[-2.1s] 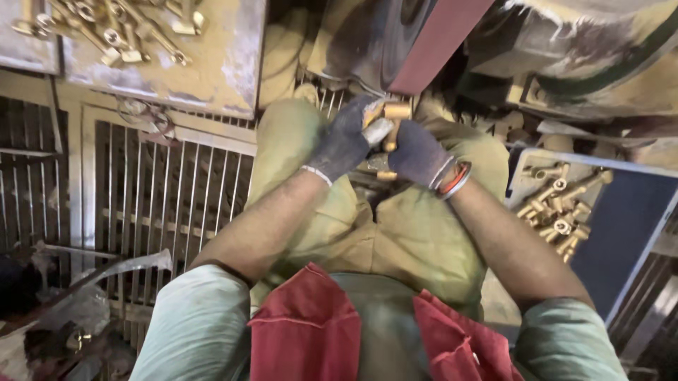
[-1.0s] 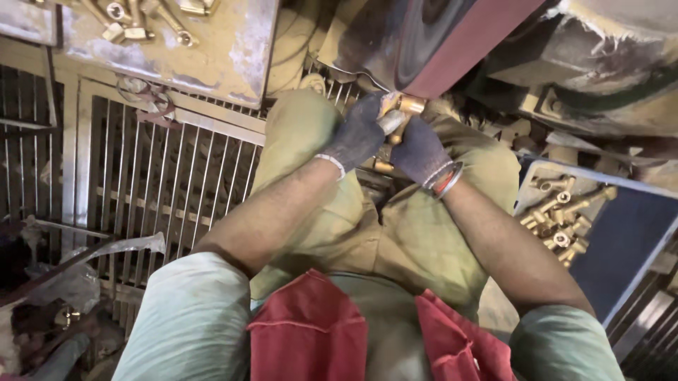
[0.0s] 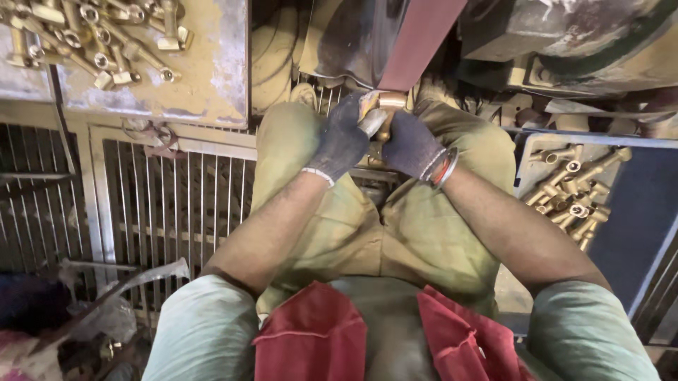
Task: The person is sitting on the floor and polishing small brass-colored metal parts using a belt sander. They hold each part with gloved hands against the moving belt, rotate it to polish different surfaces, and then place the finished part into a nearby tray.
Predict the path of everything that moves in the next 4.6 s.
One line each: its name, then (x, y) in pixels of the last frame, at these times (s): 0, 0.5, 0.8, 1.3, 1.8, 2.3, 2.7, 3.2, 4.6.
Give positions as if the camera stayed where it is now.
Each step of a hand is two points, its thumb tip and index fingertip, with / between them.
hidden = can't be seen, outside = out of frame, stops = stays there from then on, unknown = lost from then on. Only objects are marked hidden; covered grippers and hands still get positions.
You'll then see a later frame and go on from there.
brass pipe fitting with T-shaped ends: (383, 132) (391, 154) (387, 169) (379, 136) (377, 116) (382, 130) (373, 128) (377, 130) (405, 195)
left hand: (380, 111)/(376, 94) (381, 119)/(381, 108) (401, 156)/(402, 128) (380, 108)/(380, 97) (375, 99)/(384, 100) (376, 109)/(373, 92) (363, 101)/(366, 103) (375, 104)/(369, 87) (390, 174)/(379, 122)
right hand: (382, 139)/(380, 128) (376, 163)/(371, 146) (381, 206)/(362, 178) (363, 150)/(362, 127) (362, 131)/(354, 121) (380, 139)/(376, 124) (365, 149)/(360, 139) (371, 139)/(370, 117) (390, 207)/(387, 172)

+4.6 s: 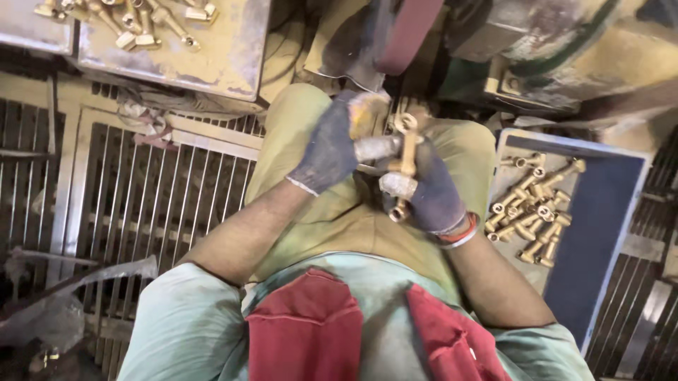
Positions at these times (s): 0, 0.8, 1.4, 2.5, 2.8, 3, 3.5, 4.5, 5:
brass pipe fitting with T-shaped ends: (406, 166) (371, 124) (391, 124) (374, 123) (380, 118) (377, 127) (374, 135) (367, 117) (395, 184)
left hand: (394, 142)/(388, 94) (376, 103)/(376, 98) (395, 119)/(397, 97) (375, 96)/(380, 95) (378, 102)/(376, 90) (376, 108)/(374, 94) (375, 105)/(374, 101) (367, 86)/(371, 86) (390, 174)/(411, 131)
right hand: (390, 177)/(389, 147) (354, 137)/(359, 119) (374, 145)/(378, 131) (362, 123)/(355, 116) (363, 130)/(362, 113) (361, 142)/(362, 124) (360, 144)/(357, 127) (354, 121)/(350, 116) (387, 209)/(362, 183)

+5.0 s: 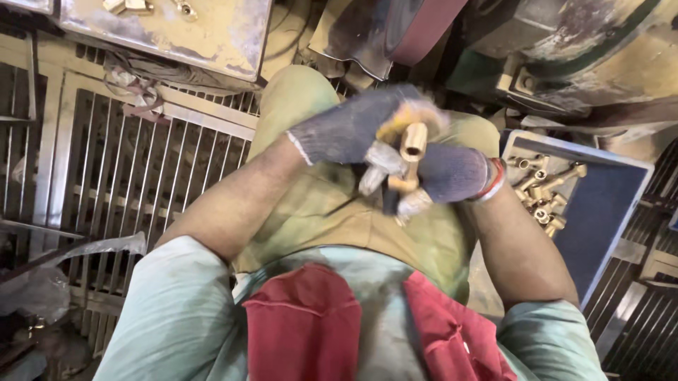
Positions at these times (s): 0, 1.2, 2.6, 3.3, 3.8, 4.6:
brass pipe fitting with T-shaped ends: (409, 175) (378, 100) (392, 104) (386, 107) (429, 163) (442, 64)
left hand: (406, 164)/(431, 118) (375, 77)/(379, 77) (392, 83)/(387, 67) (385, 84)/(388, 82) (416, 187)/(442, 130) (394, 90)/(390, 70)
right hand: (397, 200)/(372, 171) (370, 122)/(360, 111) (387, 116)/(385, 102) (377, 122)/(373, 119) (405, 154)/(406, 140) (466, 38)/(422, 63)

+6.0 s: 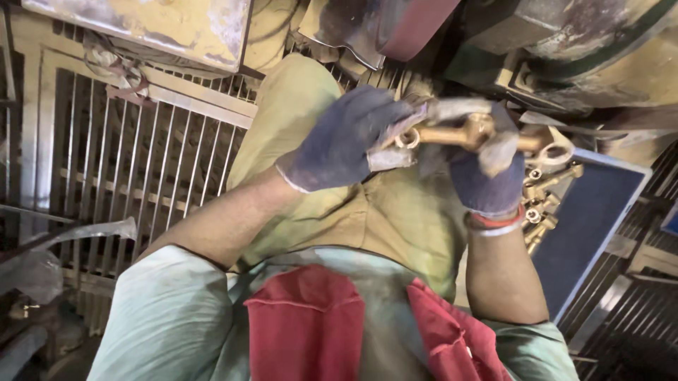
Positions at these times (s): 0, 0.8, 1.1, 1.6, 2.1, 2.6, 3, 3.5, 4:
brass pipe fitting with T-shaped ends: (477, 135) (423, 66) (421, 67) (464, 150) (474, 152) (422, 64) (414, 64) (428, 77) (475, 123)
left hand: (410, 156)/(413, 110) (387, 70)/(388, 74) (387, 71)/(388, 71) (414, 106)/(419, 79) (407, 175)/(418, 130) (385, 83)/(386, 78) (382, 70)/(385, 68) (390, 84)/(389, 71) (412, 105)/(419, 110)
right hand: (501, 137)/(456, 110) (424, 41)/(413, 52) (431, 48)/(415, 55) (469, 134)/(432, 119) (486, 159)/(457, 133) (427, 45)/(418, 56) (422, 45)/(412, 55) (426, 70)/(425, 67) (466, 109)/(450, 103)

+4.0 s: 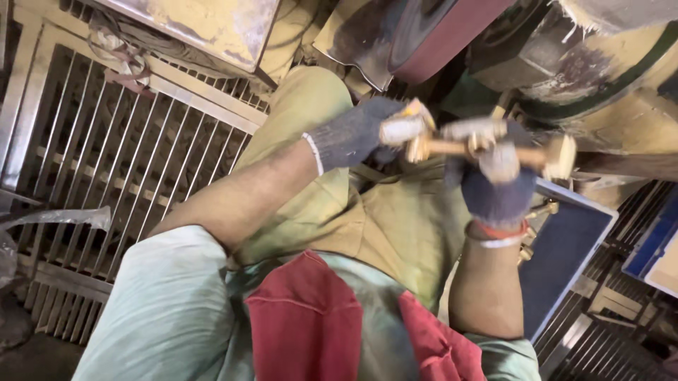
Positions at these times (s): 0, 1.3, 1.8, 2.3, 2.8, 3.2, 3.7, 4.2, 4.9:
brass pipe fitting with T-shaped ends: (485, 151) (465, 139) (295, 32) (243, 85) hidden hidden hidden hidden hidden
brass pipe fitting with T-shaped ends: hidden hidden hidden hidden (467, 177) (468, 169) (474, 191) (530, 144) (411, 131)
left hand: (425, 129)/(429, 134) (398, 143)/(410, 111) (237, 37)/(248, 38) (233, 74)/(234, 65) (251, 91)/(261, 85) (265, 90)/(275, 85) (252, 75)/(264, 72) (347, 83)/(366, 69) (424, 109)/(423, 98)
right hand: (482, 138)/(464, 131) (456, 138)/(448, 127) (395, 169)/(394, 143) (493, 228)/(496, 225) (476, 212)/(478, 216) (471, 168)/(475, 168) (482, 180)/(480, 176) (482, 154)/(493, 143) (395, 139)/(400, 123)

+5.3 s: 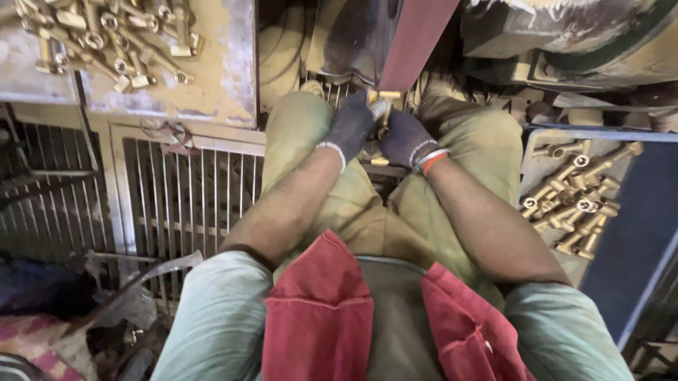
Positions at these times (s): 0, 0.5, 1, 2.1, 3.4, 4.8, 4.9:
left hand: (384, 102)/(385, 96) (388, 123)/(395, 94) (380, 95)/(385, 88) (387, 102)/(395, 92) (379, 103)/(392, 91) (386, 91)/(386, 95) (385, 89)/(387, 94)
right hand: (376, 138)/(375, 122) (383, 139)/(394, 125) (366, 142)/(363, 118) (376, 131)/(374, 109) (363, 136)/(363, 114) (364, 131)/(362, 112) (367, 122)/(362, 108)

